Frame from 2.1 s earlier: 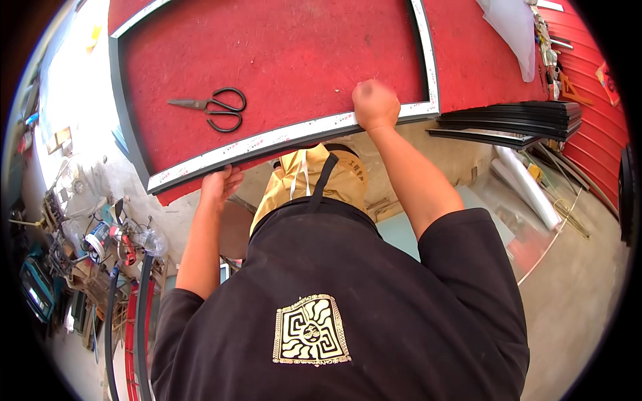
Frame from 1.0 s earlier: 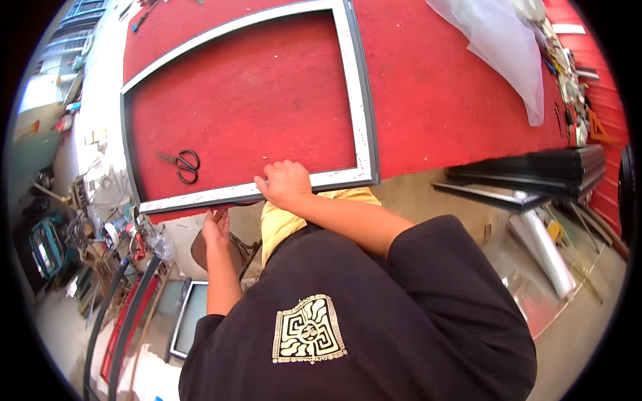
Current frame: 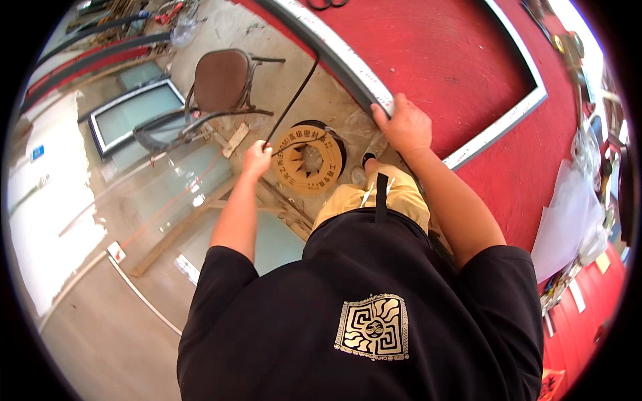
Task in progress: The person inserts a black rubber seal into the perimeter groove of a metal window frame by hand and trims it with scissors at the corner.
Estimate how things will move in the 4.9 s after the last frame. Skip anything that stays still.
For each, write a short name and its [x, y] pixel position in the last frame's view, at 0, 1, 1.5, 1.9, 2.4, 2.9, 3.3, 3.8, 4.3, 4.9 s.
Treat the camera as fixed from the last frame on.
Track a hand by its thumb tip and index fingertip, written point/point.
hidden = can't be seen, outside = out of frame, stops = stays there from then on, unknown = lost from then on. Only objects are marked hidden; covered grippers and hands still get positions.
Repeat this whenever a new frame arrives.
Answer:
black rubber seal strip: [292, 102] [294, 228] [212, 259] [208, 292] [185, 337] [198, 248] [328, 332] [356, 326] [350, 288] [367, 298]
left hand: [269, 147]/[266, 143] [264, 299]/[268, 302] [216, 299]/[220, 285] [215, 320]/[215, 298] [201, 359]/[187, 340] [215, 358]/[203, 346] [219, 349]/[215, 323] [333, 235]/[317, 203] [265, 213]/[268, 203] [282, 238]/[283, 242]
right hand: [376, 105]/[397, 105] [381, 93]/[407, 91] [378, 90]/[401, 75] [360, 159]/[347, 143] [365, 247]/[350, 235] [313, 218]/[332, 198] [265, 184]/[248, 177] outside unknown

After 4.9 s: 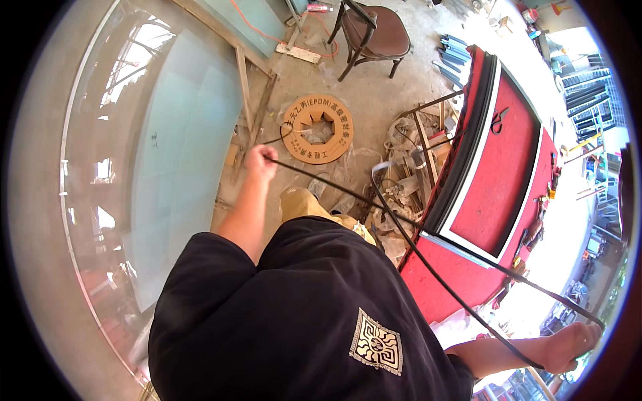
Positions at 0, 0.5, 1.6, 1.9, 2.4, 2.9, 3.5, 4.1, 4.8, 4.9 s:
black rubber seal strip: [461, 249] [432, 254] [497, 292] [454, 338] [431, 341] [441, 331] [442, 317] [437, 313] [445, 305] [445, 306]
left hand: [264, 143]/[261, 147] [236, 249]/[233, 254] [354, 221]/[361, 211] [356, 235]/[358, 226] [417, 234]/[411, 236] [420, 229]/[417, 231] [411, 240]/[405, 238] [419, 172]/[419, 172] [452, 124]/[447, 124] [452, 123]/[447, 124]

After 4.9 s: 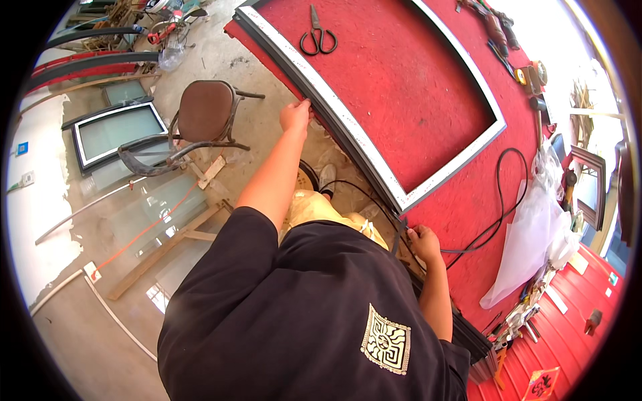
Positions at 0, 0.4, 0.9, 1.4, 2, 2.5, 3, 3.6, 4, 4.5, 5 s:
black rubber seal strip: [488, 231] [490, 228] [491, 231] [493, 228] [498, 225] stops
left hand: [308, 98]/[308, 101] [307, 97]/[306, 100] [312, 105]/[311, 107] [319, 109]/[315, 114] [323, 115]/[323, 120] [327, 116]/[322, 120] [327, 121]/[325, 127] [335, 128]/[331, 131] [334, 129]/[330, 134] [342, 138]/[340, 138] [348, 145]/[345, 145]

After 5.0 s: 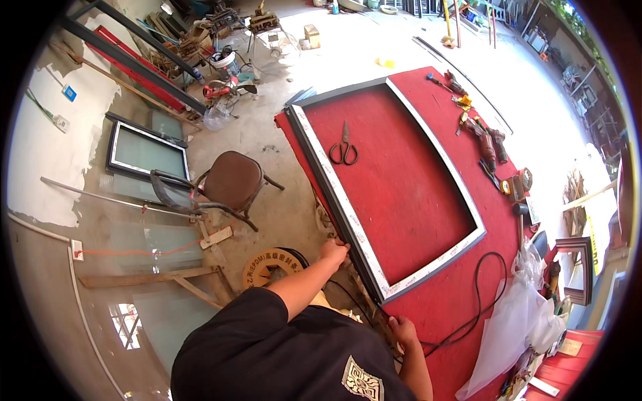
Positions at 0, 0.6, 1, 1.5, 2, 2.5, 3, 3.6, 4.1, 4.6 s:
black rubber seal strip: [475, 319] [467, 322] [466, 320] [465, 321] [466, 320] [465, 322] [460, 327] [457, 330] [456, 331] [462, 329]
left hand: [348, 244]/[345, 243] [346, 243]/[343, 244] [353, 253]/[348, 251] [353, 252]/[348, 252] [349, 242]/[346, 243] [346, 235]/[343, 239] [352, 252]/[348, 253] [355, 265]/[350, 263] [359, 272]/[354, 271] [365, 281]/[361, 279]

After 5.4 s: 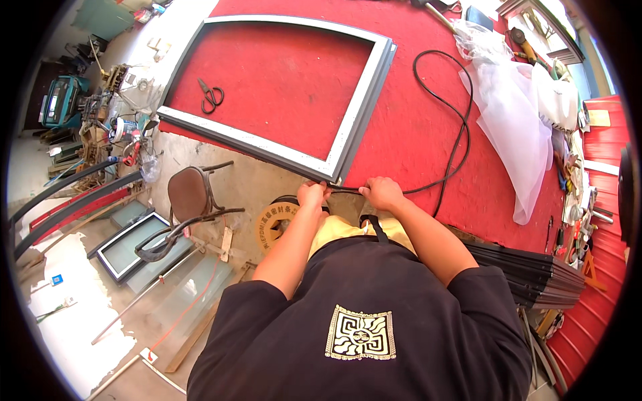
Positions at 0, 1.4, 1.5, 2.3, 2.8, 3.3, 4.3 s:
left hand: [324, 183]/[321, 179] [327, 180]/[324, 180] [327, 180]/[323, 181] [324, 177]/[326, 183] [312, 169]/[317, 176] [317, 172]/[321, 176] [305, 169]/[311, 177]

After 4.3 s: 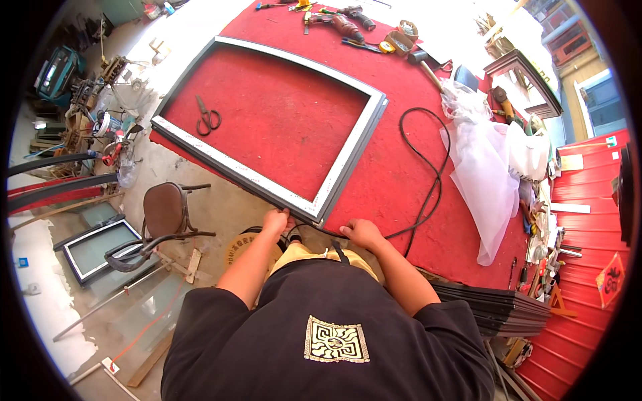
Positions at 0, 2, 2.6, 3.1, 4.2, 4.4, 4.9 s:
black rubber seal strip: [427, 199] [431, 175] stops
left hand: [287, 205]/[291, 213] [209, 171]/[203, 181] [217, 166]/[210, 178] [219, 159]/[212, 171] [224, 153]/[214, 165] stops
right hand: [341, 227]/[348, 230] [379, 190]/[392, 176] [381, 186]/[393, 173] [383, 179]/[394, 168] [386, 173]/[397, 164] stops

